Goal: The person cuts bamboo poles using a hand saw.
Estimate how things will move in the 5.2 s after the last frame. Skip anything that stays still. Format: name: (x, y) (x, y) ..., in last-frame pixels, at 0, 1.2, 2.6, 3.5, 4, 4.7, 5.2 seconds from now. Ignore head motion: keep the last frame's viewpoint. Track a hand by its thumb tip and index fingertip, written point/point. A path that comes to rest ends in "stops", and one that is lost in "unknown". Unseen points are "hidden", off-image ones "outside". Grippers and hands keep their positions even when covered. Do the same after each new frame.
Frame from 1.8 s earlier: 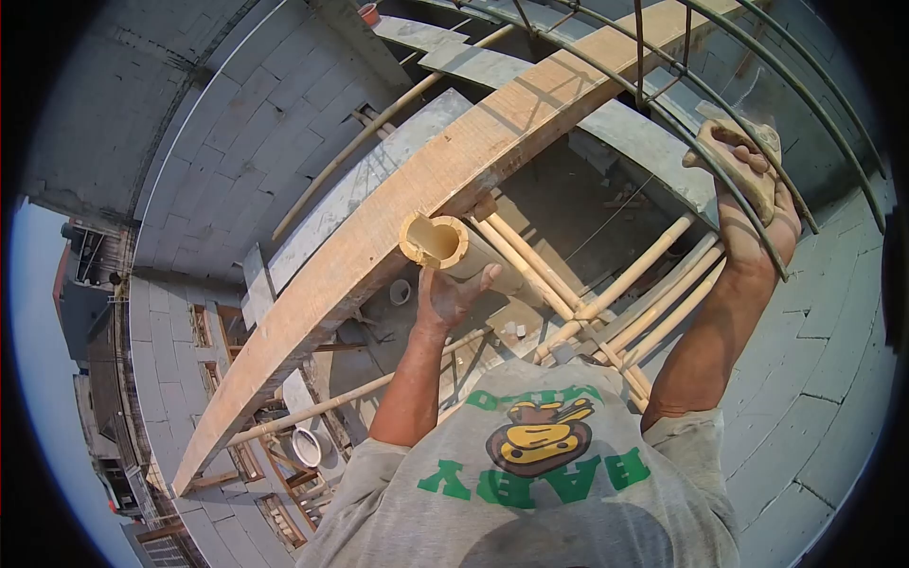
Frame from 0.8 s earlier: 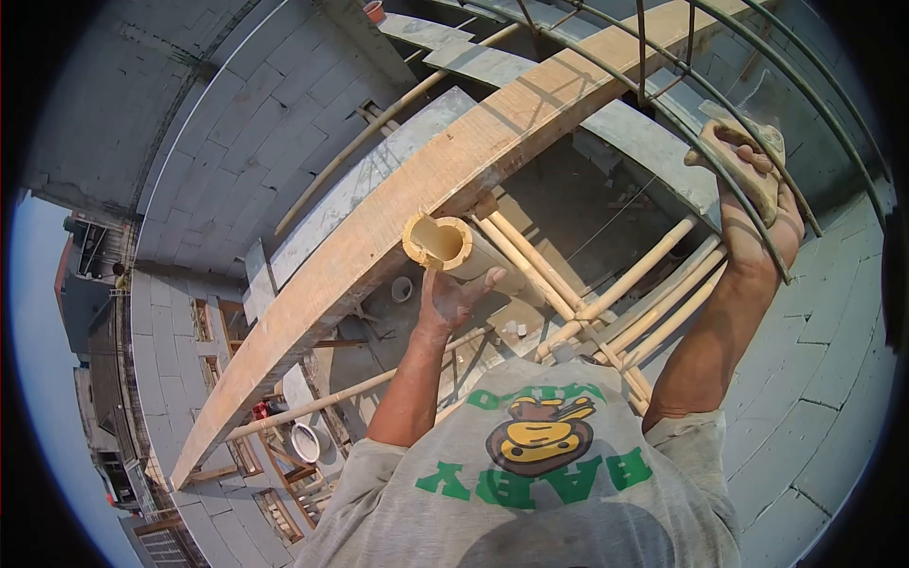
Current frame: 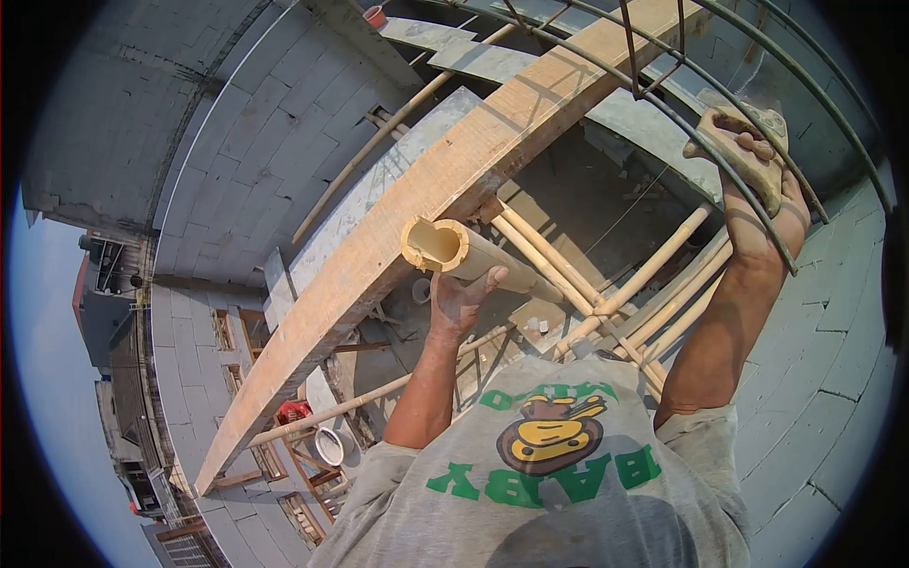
thick bamboo pole with notched end: (473, 257) (471, 257) (480, 264) (404, 382) (362, 438) (346, 443) (341, 430)
hand saw with wooden handle: (743, 125) (743, 124) (728, 135) (636, 301) (460, 410) (352, 480) (363, 461)
left hand: (510, 274)/(477, 239) (505, 267)/(481, 246) (496, 279)/(477, 243) (416, 406)/(391, 362) (356, 455)/(352, 432) (356, 461)/(352, 439) (356, 448)/(358, 428)
right hand: (779, 163)/(763, 137) (778, 166)/(759, 134) (765, 171)/(753, 152) (643, 300)/(643, 311) (507, 455)/(496, 398) (407, 464)/(388, 468) (413, 428)/(392, 442)

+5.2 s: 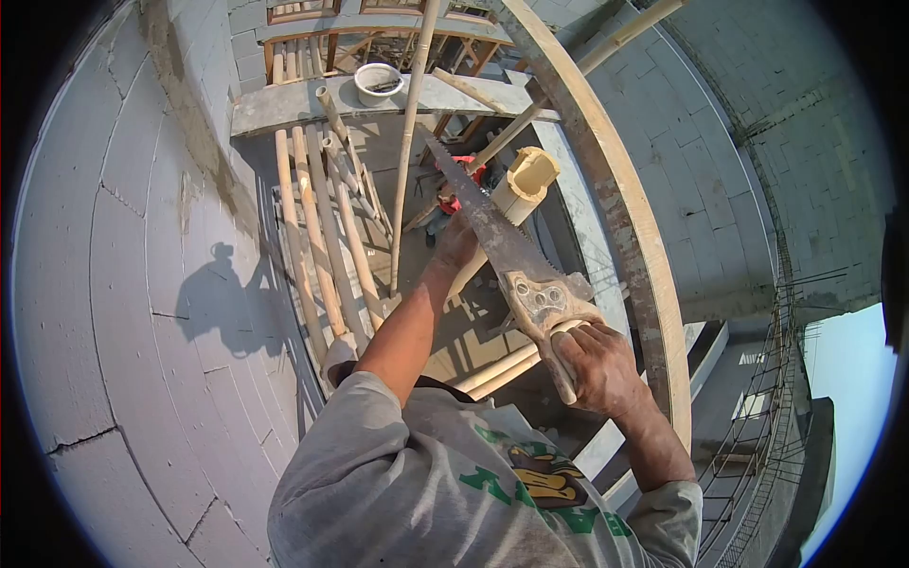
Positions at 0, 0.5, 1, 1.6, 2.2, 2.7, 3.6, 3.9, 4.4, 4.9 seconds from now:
thick bamboo pole with notched end: (511, 203) (520, 204) (539, 200) (503, 176) (523, 188) (535, 198) (521, 189) (521, 182) (524, 180) (531, 197)
hand saw with wooden handle: (511, 256) (503, 228) (522, 225) (509, 227) (487, 202) (508, 219) (498, 212) (536, 252) (517, 223) (497, 195)
left hand: (486, 214)/(493, 216) (496, 205)/(504, 207) (516, 210)/(520, 208) (489, 200)/(486, 186) (501, 198)/(499, 190) (512, 216)/(514, 205) (515, 221)/(510, 206) (512, 207)/(510, 194) (509, 207)/(505, 189) (496, 201)/(507, 200)
right hand: (560, 375)/(561, 348) (551, 344)/(553, 319) (555, 327)/(564, 310) (544, 336)/(547, 314) (530, 304)/(533, 282) (544, 320)/(551, 302) (527, 314)/(534, 295) (571, 361)/(577, 340) (548, 333)/(555, 313) (530, 306)/(533, 281)

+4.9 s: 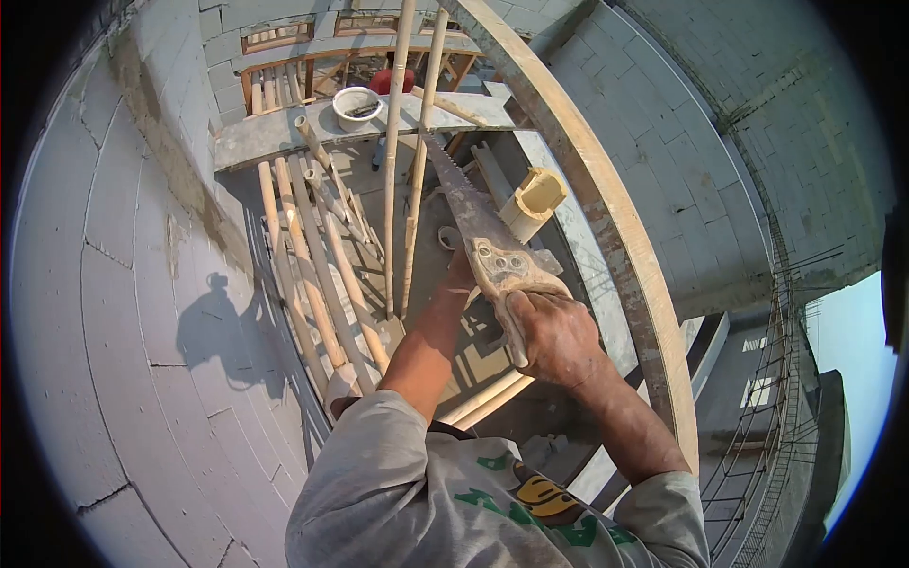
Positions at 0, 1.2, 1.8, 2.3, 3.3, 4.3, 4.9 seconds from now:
thick bamboo pole with notched end: (518, 222) (513, 214) (497, 207) (513, 216) (510, 220) (506, 233) (494, 208)
hand saw with wooden handle: (481, 231) (494, 238) (528, 300) (495, 255) (546, 318) (489, 248) (537, 312)
left hand: (483, 229)/(494, 226) (488, 227)/(498, 217) (505, 237)/(499, 217) (509, 249)/(502, 228) (526, 258)/(518, 238) (503, 250)/(499, 237) (510, 234)/(500, 224)
right hand: (523, 343)/(525, 319) (530, 335)/(532, 318) (557, 416)/(564, 401) (538, 358)/(540, 341) (570, 419)/(579, 405) (525, 351)/(530, 335) (568, 419)/(577, 407)

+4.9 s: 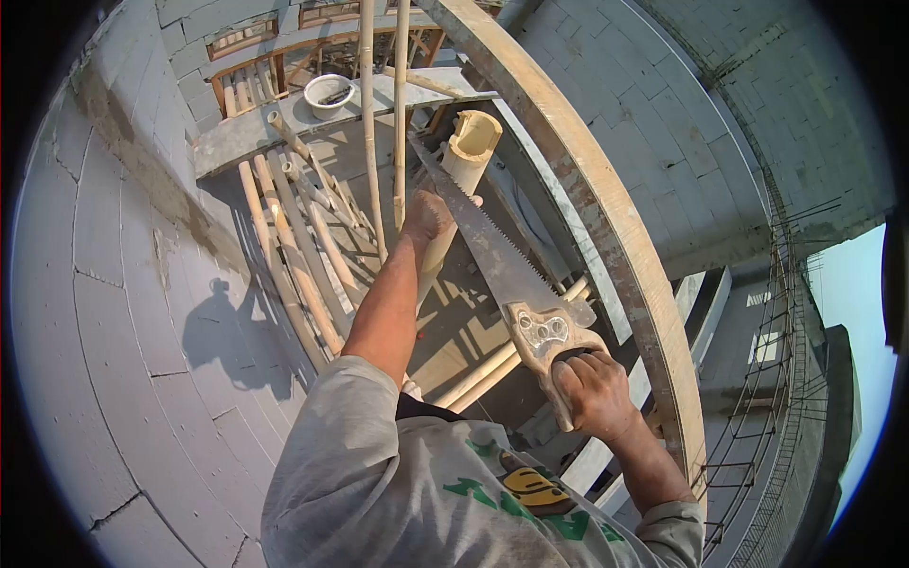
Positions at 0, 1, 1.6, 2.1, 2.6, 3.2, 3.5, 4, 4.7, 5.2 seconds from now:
thick bamboo pole with notched end: (459, 175) (438, 176) (460, 186) (471, 197) (450, 180) (471, 189) (459, 180) (442, 182) (389, 182) (441, 231)
hand saw with wooden handle: (508, 277) (437, 225) (453, 232) (443, 219) (500, 278) (455, 226) (503, 258) (449, 239) (394, 231) (588, 305)
left hand: (478, 200)/(467, 190) (450, 200)/(442, 190) (463, 222)/(453, 201) (462, 221)/(456, 207) (468, 210)/(463, 189) (467, 221)/(464, 202) (466, 212)/(458, 199) (466, 215)/(448, 202) (418, 203)/(397, 180) (440, 258)/(457, 216)
right hand: (552, 388)/(559, 375) (488, 329)/(489, 310) (505, 332)/(507, 311) (491, 320)/(495, 302) (546, 390)/(553, 379) (510, 327)/(513, 309) (555, 364)/(559, 347) (505, 345)/(503, 326) (463, 376)/(478, 358) (588, 463)/(588, 446)

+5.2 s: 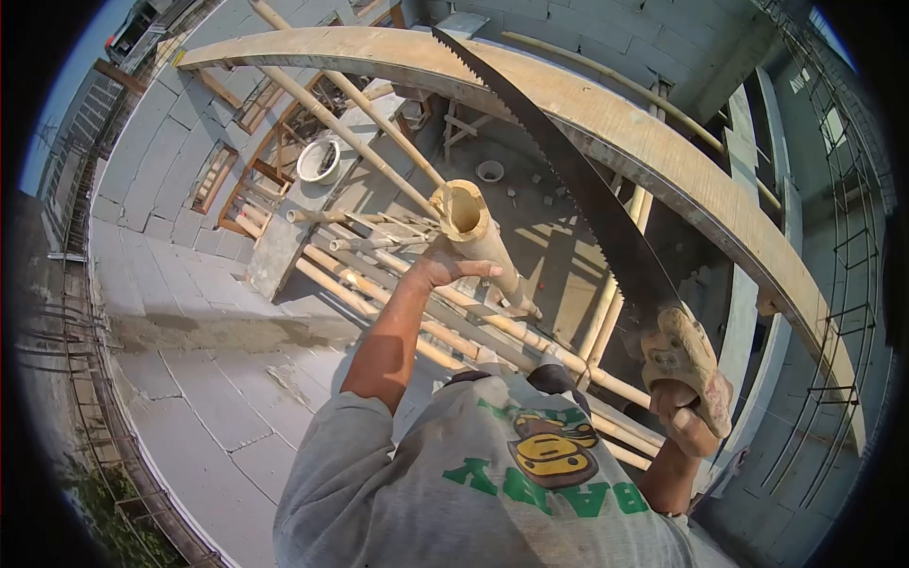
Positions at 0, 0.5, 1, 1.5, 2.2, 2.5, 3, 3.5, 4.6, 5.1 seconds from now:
thick bamboo pole with notched end: (481, 244) (491, 237) (679, 389) (682, 449) (701, 374) (672, 481) (696, 490) (696, 482) (701, 497) (696, 496)
hand saw with wooden handle: (633, 263) (736, 288) (822, 498) outside outside outside outside outside (681, 509) (718, 492)
left hand: (495, 270)/(487, 220) (520, 243)/(497, 220) (662, 410)/(689, 383) (660, 457)/(687, 451) (671, 397)/(705, 386) (652, 488)/(680, 485) (677, 505)/(699, 484) (678, 505)/(703, 481) (682, 503)/(696, 487) (678, 501)/(691, 491)
right hand: (680, 420)/(680, 399) (715, 440)/(722, 419) outside/(757, 554) outside outside outside outside outside (619, 519)/(619, 530) (662, 500)/(661, 510)

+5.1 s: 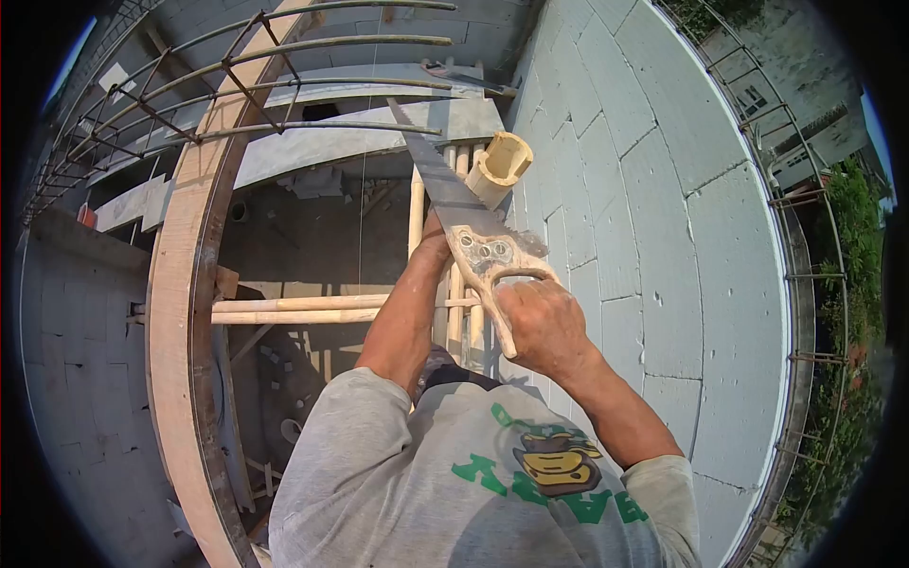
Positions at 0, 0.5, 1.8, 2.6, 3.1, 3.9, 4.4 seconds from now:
hand saw with wooden handle: (463, 216) (498, 267) (517, 303) (518, 297) (528, 316) (472, 230) (471, 225)
right hand: (501, 323)/(515, 319) (524, 371)/(538, 369) (531, 386)/(545, 383) (535, 385)/(550, 382) (549, 400)/(564, 398) (506, 332)/(521, 330) (503, 324)/(515, 316)

